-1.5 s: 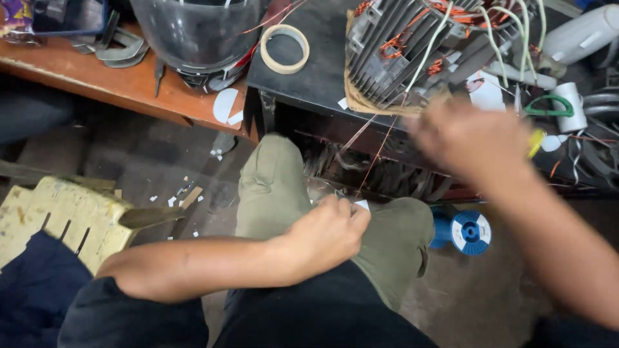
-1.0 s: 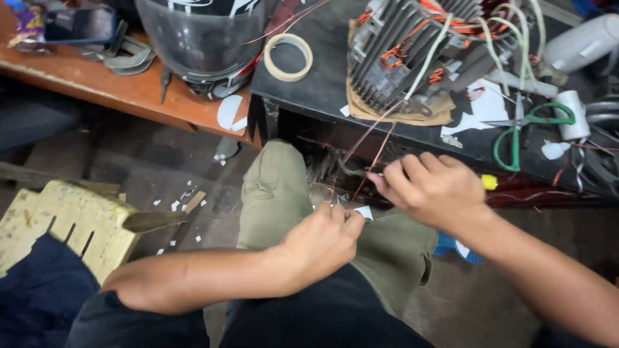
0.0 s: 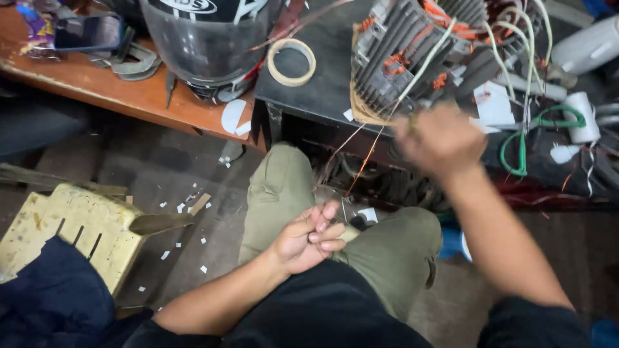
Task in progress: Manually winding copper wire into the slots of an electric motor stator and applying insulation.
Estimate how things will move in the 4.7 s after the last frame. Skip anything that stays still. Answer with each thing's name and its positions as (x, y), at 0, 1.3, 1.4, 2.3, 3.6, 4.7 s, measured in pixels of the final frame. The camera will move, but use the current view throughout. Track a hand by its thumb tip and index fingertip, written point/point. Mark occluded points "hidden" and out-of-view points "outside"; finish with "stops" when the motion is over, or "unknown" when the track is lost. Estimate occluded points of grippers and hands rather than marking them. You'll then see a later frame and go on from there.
yellow and black utility knife: hidden (500, 153) (491, 177) hidden (378, 158) (486, 198)
copper lead wires with white sleeve: (375, 143) (375, 140) (382, 144) (375, 140) (367, 138) (395, 142)
left hand: (319, 209)/(326, 216) (325, 240)/(334, 229) (328, 233)/(330, 222) (330, 232)/(331, 224) (317, 216)/(305, 223) (371, 213)/(383, 214)
right hand: (404, 120)/(423, 134) (391, 119)/(427, 136) (374, 159)/(412, 165) (384, 143)/(414, 162) (405, 114)/(382, 137) (386, 188)/(401, 182)

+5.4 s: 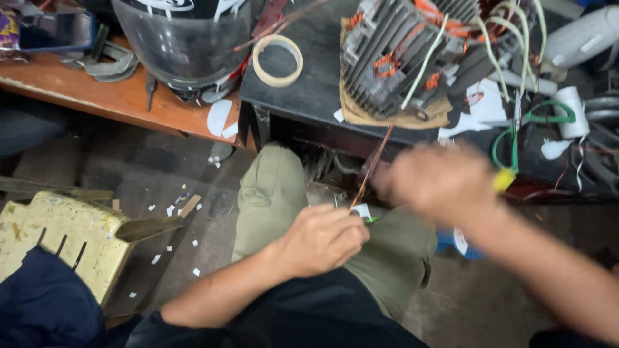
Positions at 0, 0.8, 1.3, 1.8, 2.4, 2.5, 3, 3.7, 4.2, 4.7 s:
yellow and black utility knife: (501, 180) (550, 135) (522, 147) (467, 173) (478, 173) (502, 161) (509, 158) (458, 197) (442, 194) (387, 172)
copper lead wires with white sleeve: (382, 145) (385, 144) (382, 143) (369, 137) (371, 146) (366, 151) (373, 150) (376, 145) (371, 144) (378, 151)
left hand: (365, 242)/(355, 242) (354, 227)/(351, 234) (351, 230)/(337, 231) (314, 208)/(312, 209) (326, 213)/(316, 209) (340, 225)/(319, 221) (346, 235)/(337, 240) (341, 232)/(333, 236) (338, 234)/(335, 231) (270, 135)/(275, 118)
right hand: (387, 173)/(410, 176) (412, 108)/(448, 122) (407, 121)/(434, 126) (370, 160)/(396, 166) (377, 160)/(402, 166) (398, 124)/(426, 132) (393, 131)/(419, 138) (348, 198)/(380, 200) (348, 190)/(371, 185) (405, 130)/(382, 149)

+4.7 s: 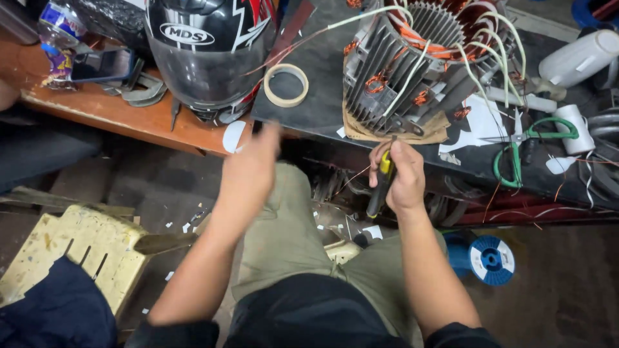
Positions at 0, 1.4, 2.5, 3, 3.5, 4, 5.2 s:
yellow and black utility knife: (382, 182) (470, 181) (459, 183) (454, 167) (478, 163) (436, 192) (503, 175)
copper lead wires with white sleeve: (372, 162) (367, 157) (380, 150) (366, 150) (370, 151) (368, 150) (380, 157)
left hand: (271, 146)/(275, 131) (331, 225)/(332, 227) (347, 221)/(333, 227) (331, 205)/(320, 232) (334, 211)/(325, 235) (333, 212)/(325, 237) (353, 221)/(341, 241)
right hand: (396, 142)/(377, 161) (391, 171)/(385, 182) (375, 176)/(378, 186) (378, 157)/(383, 168) (404, 138)/(408, 148) (355, 202)/(366, 205) (400, 171)/(404, 177)

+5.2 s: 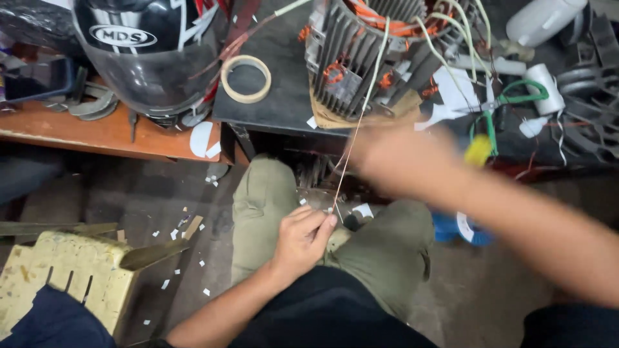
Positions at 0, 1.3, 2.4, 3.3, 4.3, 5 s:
yellow and black utility knife: (476, 151) (429, 198) (412, 162) hidden (427, 196) (358, 204)
copper lead wires with white sleeve: (352, 145) (350, 139) (359, 139) (342, 139) (346, 140) (301, 107)
left hand: (333, 215)/(324, 237) (328, 220)/(315, 238) (342, 208)/(332, 224) (321, 219)/(307, 243) (317, 210)/(311, 235) (232, 216)/(226, 122)
right hand: (374, 158)/(379, 163) (339, 209)/(346, 202) (387, 160)/(388, 158) (356, 111)/(365, 111) (335, 204)/(345, 208) (354, 147)/(347, 159)

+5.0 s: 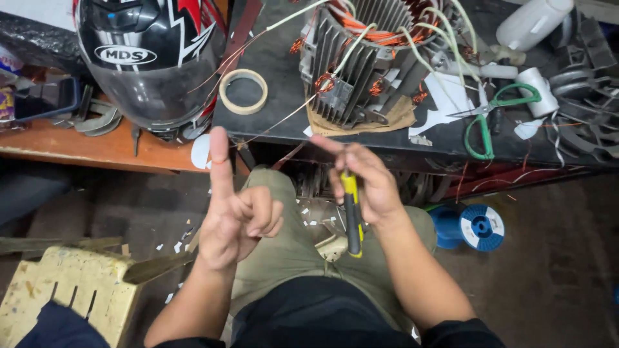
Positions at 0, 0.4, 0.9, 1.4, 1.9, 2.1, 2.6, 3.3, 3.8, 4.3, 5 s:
yellow and black utility knife: (352, 211) (339, 205) (326, 191) (417, 199) (435, 120) (432, 123) (417, 155) (381, 196) (447, 195) (466, 127) (433, 157)
copper lead wires with white sleeve: (290, 116) (286, 108) (301, 123) (337, 147) (337, 156) (334, 153) (336, 150) (366, 142) (352, 144) (348, 148) (346, 142)
left hand: (224, 222)/(219, 132) (253, 161)/(187, 116) (266, 165)/(246, 151) (318, 219)/(304, 237) (319, 225)/(306, 244) (314, 224)/(302, 243) (318, 231)/(305, 251) (296, 187)/(308, 182) (336, 220)/(332, 238) (334, 225)/(327, 244) (327, 222)/(321, 241)
right hand: (347, 154)/(340, 167) (339, 149)/(332, 160) (315, 144)/(312, 152) (332, 220)/(331, 209) (333, 174)/(336, 170) (344, 133)/(350, 133) (332, 180)/(335, 175) (368, 152)/(364, 158) (352, 199)/(357, 199) (359, 125)/(364, 124) (336, 189)/(346, 185)

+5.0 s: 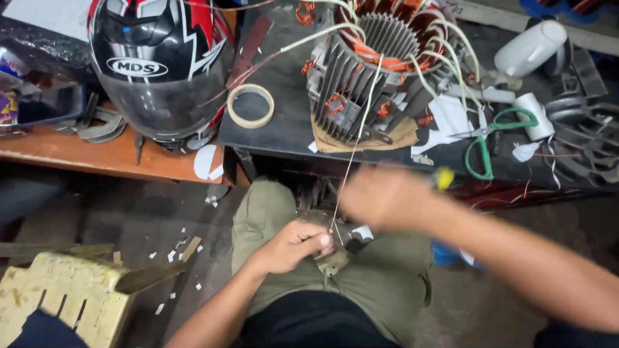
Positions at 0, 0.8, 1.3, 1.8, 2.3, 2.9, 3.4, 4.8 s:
yellow and black utility knife: (438, 179) (433, 208) (435, 194) (376, 302) (385, 295) (413, 266) (442, 207) (434, 254)
copper lead wires with white sleeve: (351, 159) (352, 159) (344, 164) (326, 165) (331, 164) (335, 167) (357, 165) (356, 138)
left hand: (332, 238)/(326, 257) (330, 237)/(312, 254) (329, 239)/(312, 262) (251, 199)/(255, 212) (356, 133)/(371, 129) (331, 216)/(336, 231) (319, 256)/(316, 262) (434, 186)/(425, 170)
right hand: (343, 206)/(352, 203) (348, 230)/(344, 226) (343, 186)/(346, 190) (371, 263)/(369, 269) (382, 265)/(381, 265) (402, 265)/(398, 261) (358, 222)/(352, 212) (427, 227)/(426, 219)

